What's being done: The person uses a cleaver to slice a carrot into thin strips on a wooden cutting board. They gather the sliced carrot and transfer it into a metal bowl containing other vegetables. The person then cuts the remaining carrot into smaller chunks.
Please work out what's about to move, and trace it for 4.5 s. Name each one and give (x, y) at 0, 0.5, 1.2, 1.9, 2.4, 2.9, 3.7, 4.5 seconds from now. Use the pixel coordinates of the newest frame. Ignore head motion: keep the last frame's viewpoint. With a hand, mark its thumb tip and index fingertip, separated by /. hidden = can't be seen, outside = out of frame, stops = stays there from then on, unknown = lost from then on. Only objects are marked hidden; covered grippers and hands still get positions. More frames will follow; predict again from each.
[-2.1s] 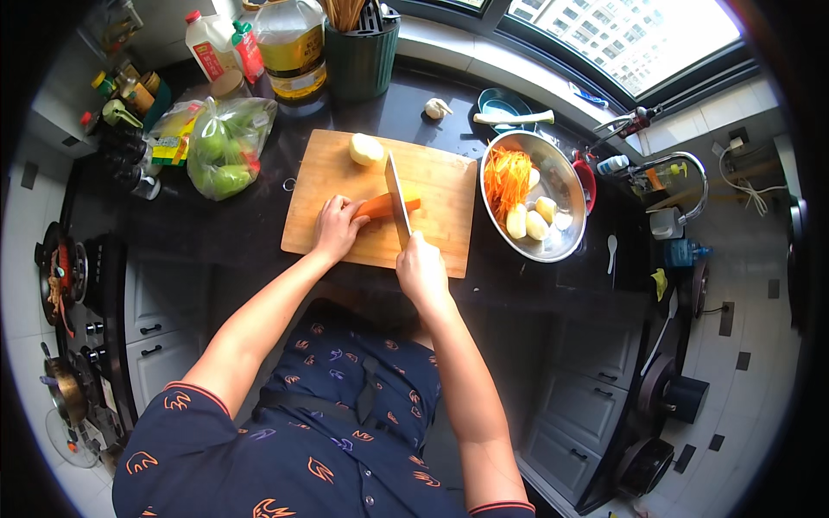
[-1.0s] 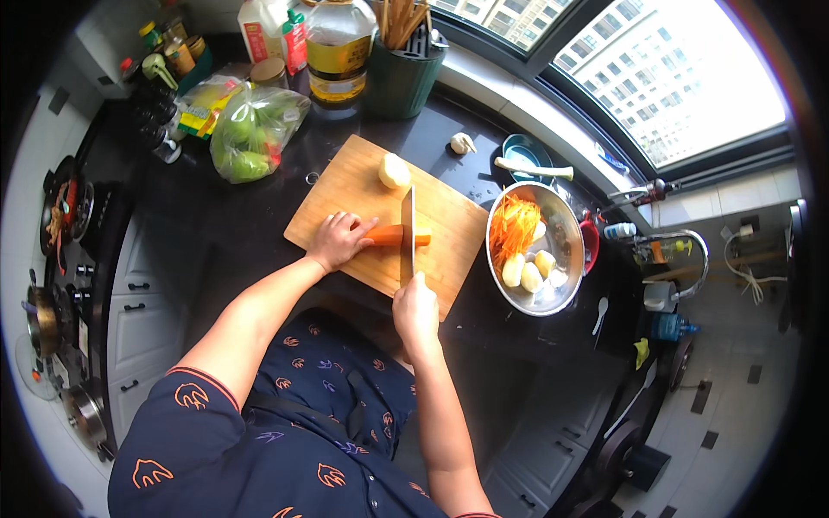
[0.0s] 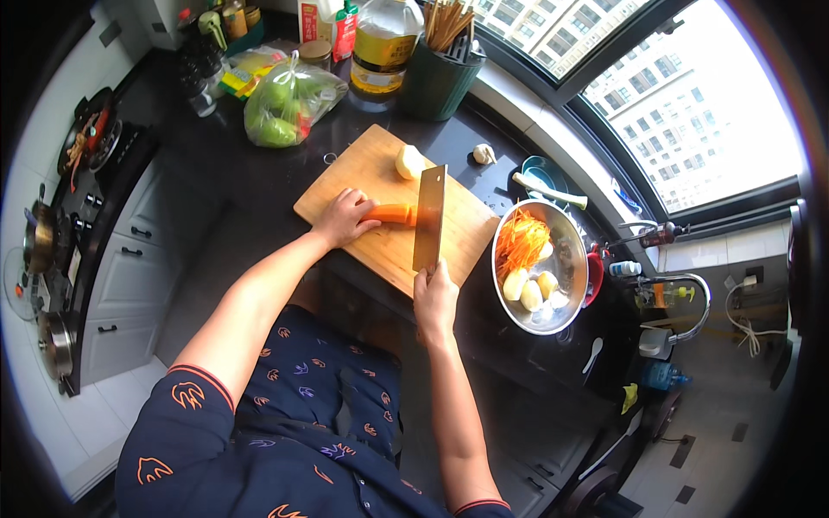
steel cleaver: (430, 219) (434, 246) (402, 227) (395, 228) (385, 220) (386, 219) (449, 274) (447, 270)
peeled carrot, thick main part: (395, 214) (394, 214) (395, 213) (394, 217) (426, 217) stops
cylindrical carrot chunk: hidden hidden hidden hidden (401, 216) (401, 216) (404, 206) (373, 188)
tapered carrot tip: hidden hidden hidden hidden (369, 218) (366, 219) (346, 185) (346, 185)
left hand: (377, 222)/(377, 203) (376, 220)/(375, 197) (375, 219)/(371, 204) (372, 222)/(368, 209) (369, 223)/(366, 212) (369, 224)/(366, 209) (405, 216)/(408, 194) (430, 231)/(428, 215)
right hand: (423, 268)/(430, 264) (423, 297)/(426, 299) (400, 284)/(406, 283) (393, 282)/(399, 281) (384, 280)/(393, 279) (386, 268)/(392, 269) (418, 318)/(418, 322) (418, 319)/(420, 321)

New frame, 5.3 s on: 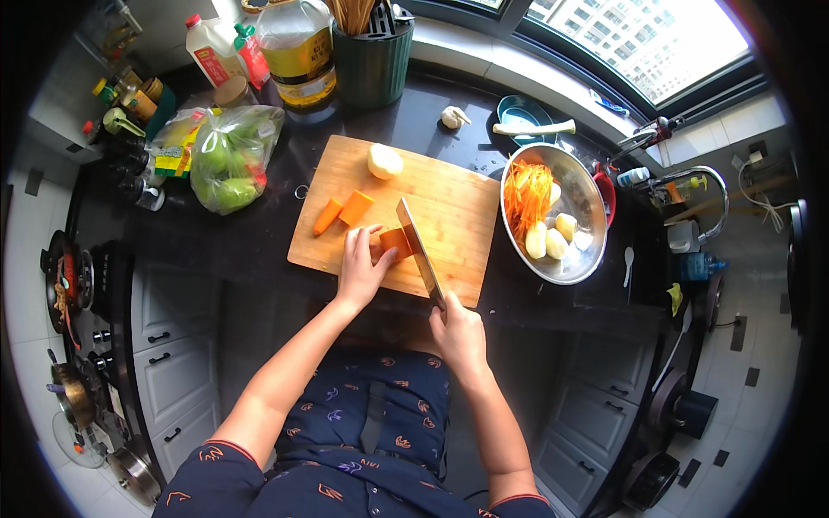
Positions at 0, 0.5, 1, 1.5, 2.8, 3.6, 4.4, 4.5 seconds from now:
steel cleaver: (420, 250) (419, 255) (406, 270) (412, 275) (390, 237) (398, 259) (398, 260) (402, 266)
left hand: (394, 251)/(382, 230) (388, 256)/(403, 250) (375, 267)/(385, 263) (377, 270)/(386, 264) (385, 267)/(395, 258) (374, 274)/(382, 259) stops
right hand: (438, 306)/(442, 301) (443, 305)/(442, 295) (447, 329)/(446, 300) (460, 335)/(457, 301) (432, 292)/(430, 275) (447, 319)/(443, 293) (452, 322)/(446, 290) (456, 328)/(451, 295)

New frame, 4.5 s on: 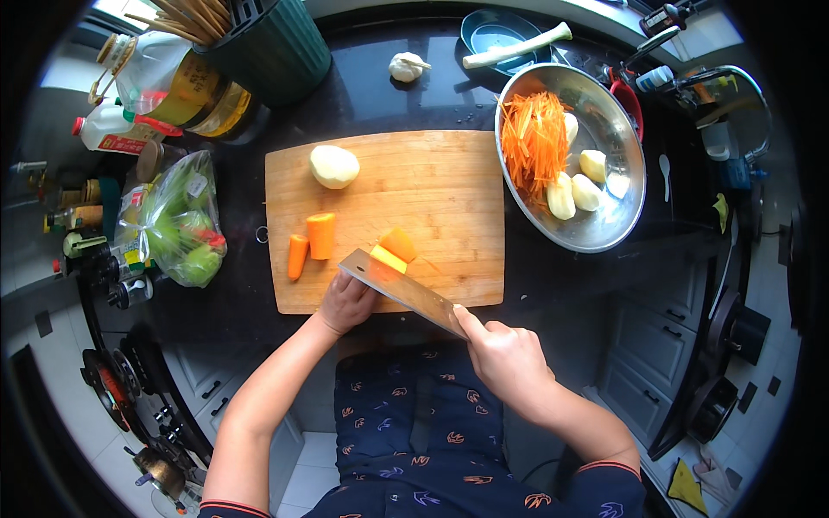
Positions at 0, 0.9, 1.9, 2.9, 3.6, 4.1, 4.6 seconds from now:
steel cleaver: (398, 289) (376, 254) (393, 282) (396, 284) (388, 275) (389, 266) (395, 282)
right hand: (479, 345)/(465, 307) (443, 297)/(440, 289) (469, 330)/(461, 309) (476, 335)/(462, 306) (465, 325)/(457, 303) (460, 313)/(447, 289) (472, 337)/(459, 305)

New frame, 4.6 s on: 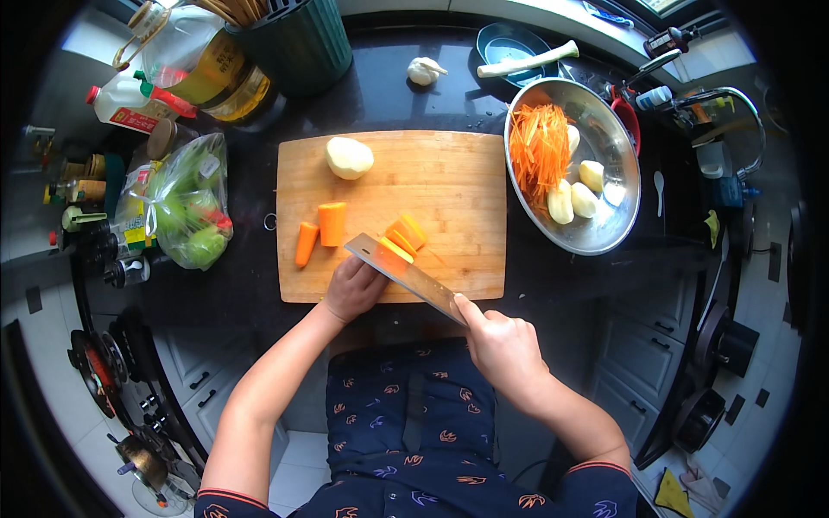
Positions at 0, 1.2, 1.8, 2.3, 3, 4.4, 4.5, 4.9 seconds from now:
steel cleaver: (402, 273) (393, 250) (399, 270) (401, 269) (374, 238) (397, 251) (397, 254) (405, 274)
right hand: (474, 330)/(462, 298) (457, 297)/(454, 288) (470, 322)/(457, 294) (469, 320)/(461, 301) (439, 285)/(436, 277) (456, 294)/(451, 286) (456, 299)/(450, 285) (473, 322)/(463, 298)

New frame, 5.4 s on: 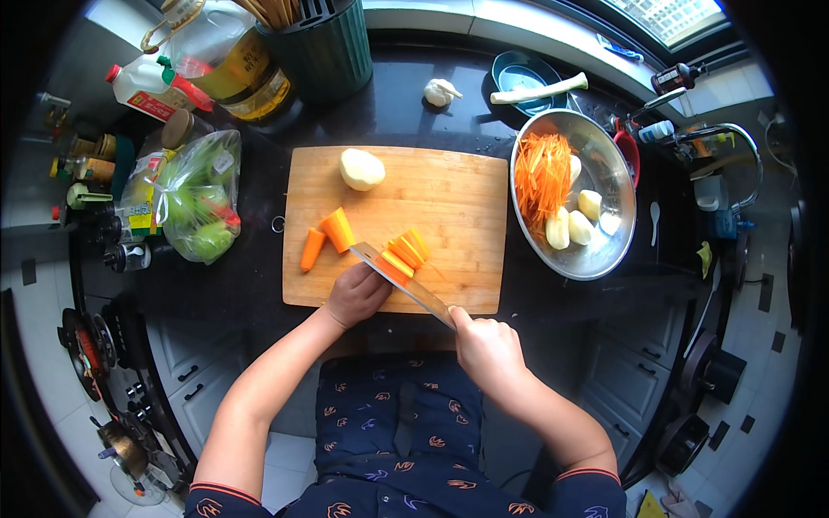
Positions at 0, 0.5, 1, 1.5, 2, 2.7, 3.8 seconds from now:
steel cleaver: (402, 281) (382, 250) (395, 274) (407, 287) (384, 254) (405, 288) (381, 250)
right hand: (463, 332)/(459, 319) (442, 300)/(440, 293) (457, 326)/(450, 303) (469, 337)/(462, 318) (443, 307)/(441, 300) (467, 339)/(460, 316) (434, 296)/(432, 290)

